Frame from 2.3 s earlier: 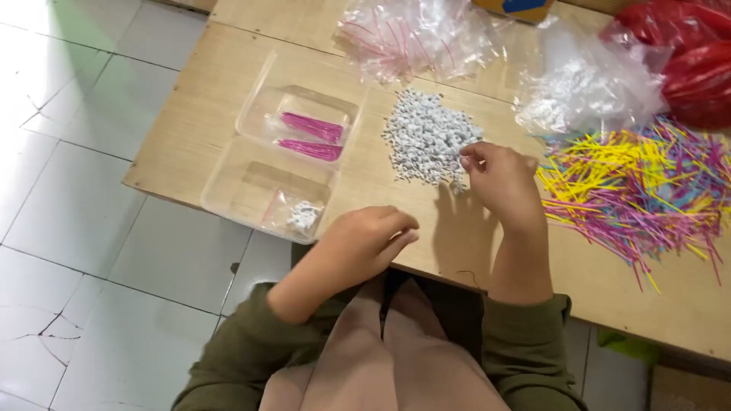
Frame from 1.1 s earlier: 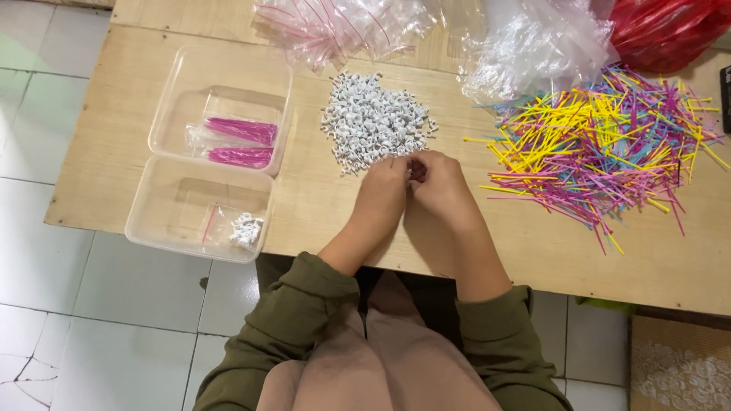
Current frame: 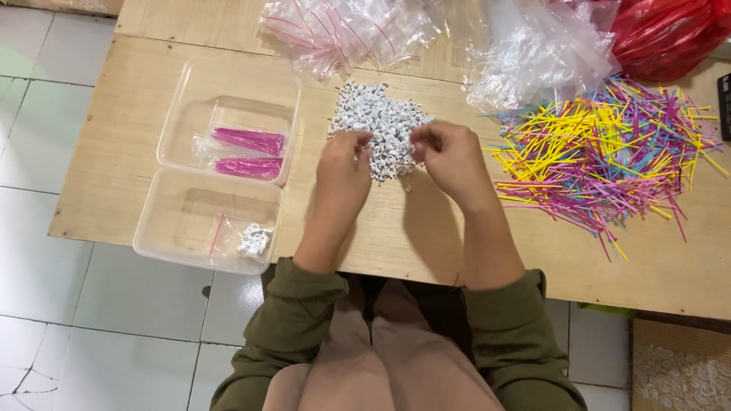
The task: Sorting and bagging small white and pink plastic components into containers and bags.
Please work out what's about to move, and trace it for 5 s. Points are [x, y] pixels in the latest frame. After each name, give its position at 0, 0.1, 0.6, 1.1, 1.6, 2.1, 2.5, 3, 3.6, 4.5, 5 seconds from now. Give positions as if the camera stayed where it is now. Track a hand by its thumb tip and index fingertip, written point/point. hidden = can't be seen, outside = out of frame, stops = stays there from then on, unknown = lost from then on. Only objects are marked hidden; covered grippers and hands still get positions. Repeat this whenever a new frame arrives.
left hand: [371, 154]/[372, 138] [384, 181]/[385, 170] [398, 188]/[400, 185] [368, 199]/[353, 150] [373, 186]/[369, 150] [379, 187]/[385, 161] [391, 178]/[396, 165] [401, 203]/[397, 201] [389, 228]/[388, 222] [400, 180]/[401, 176] [392, 240]/[392, 236]
right hand: [420, 147]/[411, 137] [420, 178]/[413, 170] [410, 183]/[407, 180] [446, 150]/[446, 121] [422, 182]/[405, 161] [396, 182]/[397, 167] [400, 170]/[400, 160] [405, 191]/[402, 189] [411, 219]/[405, 214] [403, 185]/[406, 178] [406, 233]/[399, 229]

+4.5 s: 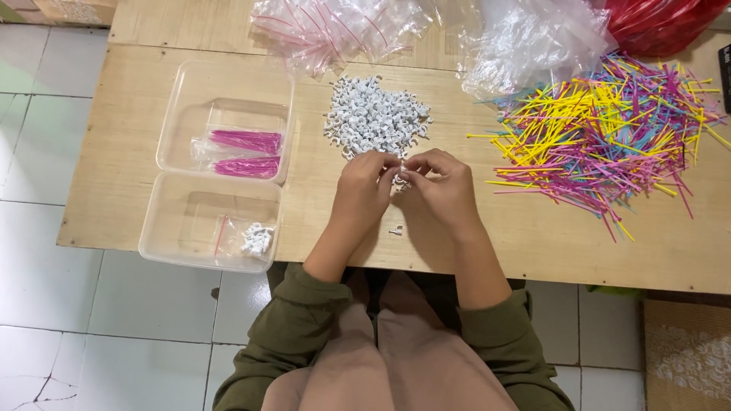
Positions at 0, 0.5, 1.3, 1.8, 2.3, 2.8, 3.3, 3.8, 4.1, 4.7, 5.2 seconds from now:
small bunch of white cable clips: [395, 231] [401, 228] [400, 228] [400, 228] [400, 228] [406, 225] [400, 232] [400, 232] [400, 232] [408, 234] [410, 226]
left hand: [397, 169]/[398, 165] [392, 230]/[393, 227] [390, 179]/[391, 174] [394, 175]/[394, 173] [409, 175]/[412, 162] [400, 231]/[399, 223] [393, 193]/[395, 186] [397, 178]/[397, 172] [403, 187]/[401, 185] [410, 239]/[414, 222] [407, 187]/[409, 172]
right hand: [401, 174]/[403, 167] [406, 222]/[399, 219] [400, 176]/[400, 172] [412, 173]/[407, 168] [425, 163]/[424, 156] [409, 216]/[406, 216] [427, 188]/[422, 181] [406, 173]/[406, 172] [408, 182]/[409, 179] [416, 227]/[410, 207] [420, 171]/[417, 154]

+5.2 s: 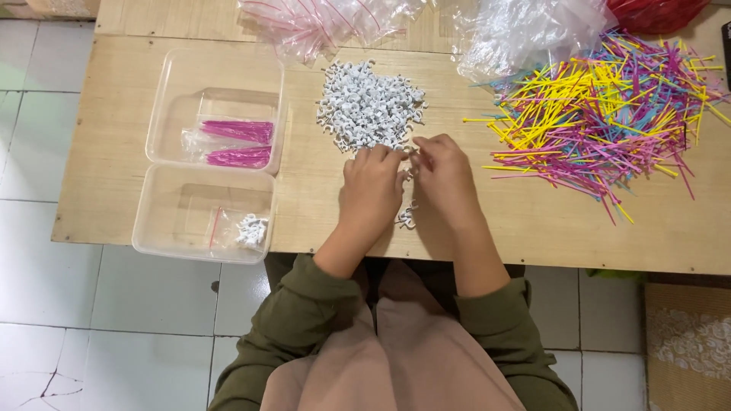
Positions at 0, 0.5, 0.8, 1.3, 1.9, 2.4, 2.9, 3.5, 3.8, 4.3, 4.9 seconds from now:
small bunch of white cable clips: [405, 216] [405, 216] [405, 216] [409, 218] [407, 209] [403, 204] [406, 205] [438, 208] [426, 216] stops
small bunch of white cable clips: hidden hidden hidden hidden hidden hidden hidden hidden hidden [392, 183] [384, 212]
left hand: [403, 175]/[404, 160] [402, 166]/[405, 151] [424, 170]/[419, 149] [404, 219]/[405, 205] [403, 222]/[396, 193] [406, 222]/[397, 196] [411, 224]/[402, 192] [442, 209]/[439, 188] [409, 179]/[405, 157] [395, 188]/[390, 181] [375, 203]/[374, 198]
right hand: [416, 159]/[412, 141] [412, 155]/[417, 150] [421, 149]/[429, 131] [413, 211]/[413, 201] [416, 219]/[415, 189] [415, 211]/[408, 177] [416, 214]/[410, 186] [443, 154]/[439, 132] [424, 150]/[423, 142] [398, 181]/[393, 180] [393, 185]/[393, 181]

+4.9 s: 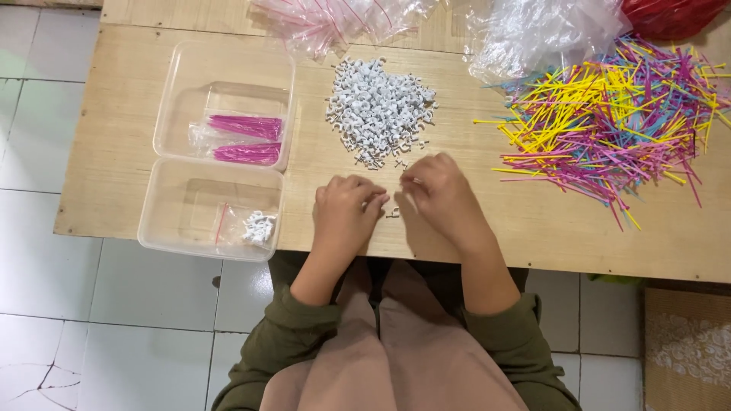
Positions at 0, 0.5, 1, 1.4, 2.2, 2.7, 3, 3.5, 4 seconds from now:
left hand: [384, 201]/[383, 196] [394, 162]/[392, 154] [406, 187]/[403, 181] [397, 228]/[392, 203] [381, 166]/[377, 150] [393, 162]/[396, 146] [406, 184]/[406, 177] [405, 197]/[403, 193] [407, 146]/[406, 134]
right hand: [403, 184]/[402, 180] [402, 149]/[405, 145] [404, 174]/[401, 173] [402, 209]/[400, 211] [389, 155]/[391, 148] [399, 153]/[397, 149] [409, 177]/[408, 174] [416, 181]/[417, 177] [418, 146]/[416, 141]

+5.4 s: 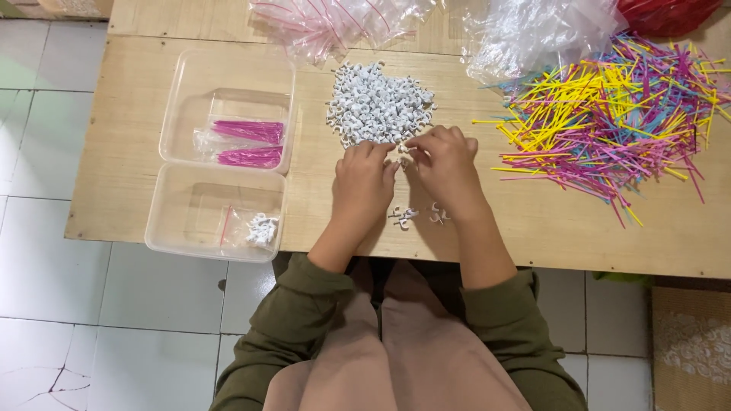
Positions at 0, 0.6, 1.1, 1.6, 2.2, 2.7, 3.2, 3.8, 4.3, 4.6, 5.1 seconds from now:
small bunch of white cable clips: [439, 213] [439, 213] [439, 213] [441, 209] [428, 210] [421, 210] stops
small bunch of white cable clips: [402, 217] [402, 217] [402, 217] [402, 214] [423, 211] hidden hidden hidden hidden hidden hidden
few white cable clips: hidden hidden hidden hidden hidden hidden hidden hidden [383, 172] [389, 209] [395, 210]
left hand: [394, 168]/[392, 151] [392, 152]/[392, 137] [399, 172]/[399, 167] [396, 243]/[389, 201] [425, 228]/[424, 198] [388, 195]/[389, 185] [360, 161]/[358, 142] [365, 154]/[363, 145] [384, 178]/[382, 174] [387, 208]/[388, 204] [383, 165]/[381, 152]
right hand: [414, 155]/[408, 150] [402, 136]/[402, 134] [406, 167]/[403, 167] [439, 227]/[451, 181] [433, 224]/[427, 196] [425, 193]/[421, 179] [383, 147]/[375, 128] [381, 136]/[383, 135] [389, 176]/[384, 167] [393, 215]/[393, 206] [399, 152]/[396, 143]

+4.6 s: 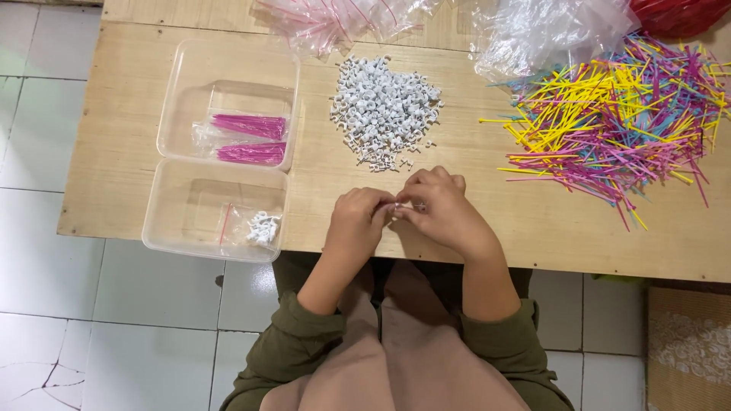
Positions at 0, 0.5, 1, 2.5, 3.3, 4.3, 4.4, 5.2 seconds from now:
left hand: [393, 208]/[394, 204] [390, 163]/[388, 151] [385, 153]/[386, 144] [400, 178]/[399, 174] [410, 143]/[411, 125] [404, 209]/[402, 201] [404, 194]/[403, 185] [403, 142]/[405, 131]
right hand: [399, 215]/[400, 206] [406, 150]/[403, 141] [396, 147]/[398, 142] [425, 169]/[424, 164] [420, 130]/[420, 130] [418, 197]/[419, 194] [420, 176]/[420, 173] [413, 134]/[415, 132]

